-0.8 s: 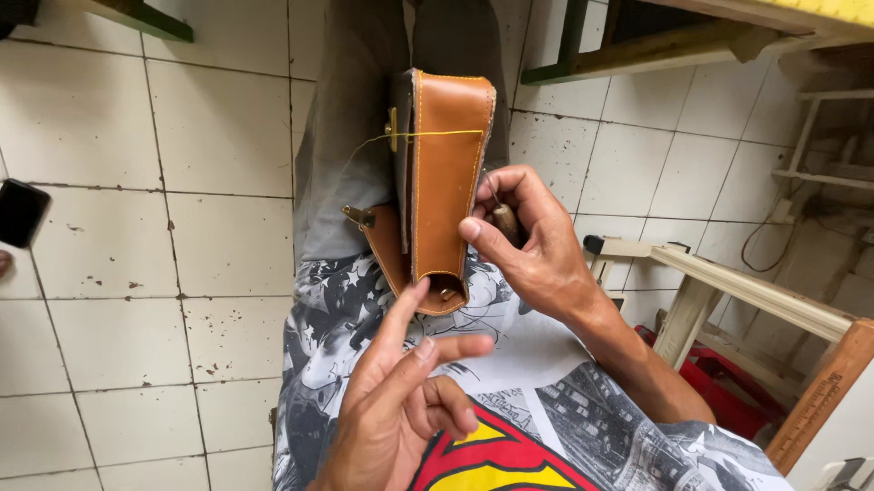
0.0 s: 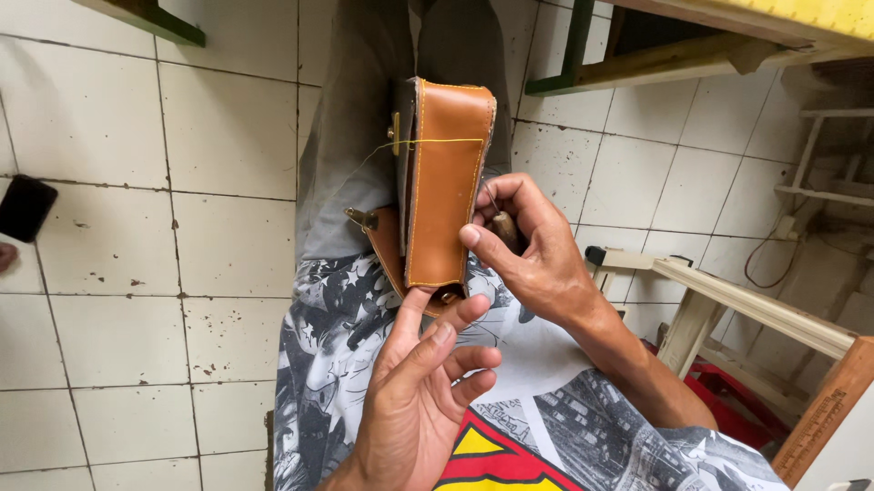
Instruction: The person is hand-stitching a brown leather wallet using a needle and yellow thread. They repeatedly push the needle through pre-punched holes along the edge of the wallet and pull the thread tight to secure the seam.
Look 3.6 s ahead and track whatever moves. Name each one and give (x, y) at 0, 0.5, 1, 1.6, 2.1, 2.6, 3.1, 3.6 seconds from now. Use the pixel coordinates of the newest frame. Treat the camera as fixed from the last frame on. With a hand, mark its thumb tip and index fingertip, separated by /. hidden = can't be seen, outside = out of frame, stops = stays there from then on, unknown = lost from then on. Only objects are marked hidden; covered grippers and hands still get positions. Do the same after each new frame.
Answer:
brown leather wallet: (440, 191) (442, 188) (453, 183) (416, 197) (357, 177) (374, 182) stops
wooden-handled awl: (503, 228) (504, 222) (519, 218) (489, 230) (395, 228) (469, 193) (474, 200) hidden
yellow thread with needle: (437, 140) (442, 144) (453, 146) (436, 160) (336, 157) (376, 161) (364, 163) (365, 162)
left hand: (451, 329)/(448, 276) (458, 319)/(445, 262) (471, 330)/(466, 253) (393, 212)/(383, 172) (281, 155)/(280, 156) (291, 158)/(290, 164) (286, 176)/(288, 175) (290, 174)/(291, 176)
right hand: (468, 227)/(482, 212) (470, 221)/(482, 204) (484, 216)/(498, 204) (443, 239)/(463, 218) (342, 252)/(361, 215) (478, 162)/(459, 156) (460, 197)/(452, 179) (423, 183)/(416, 171)

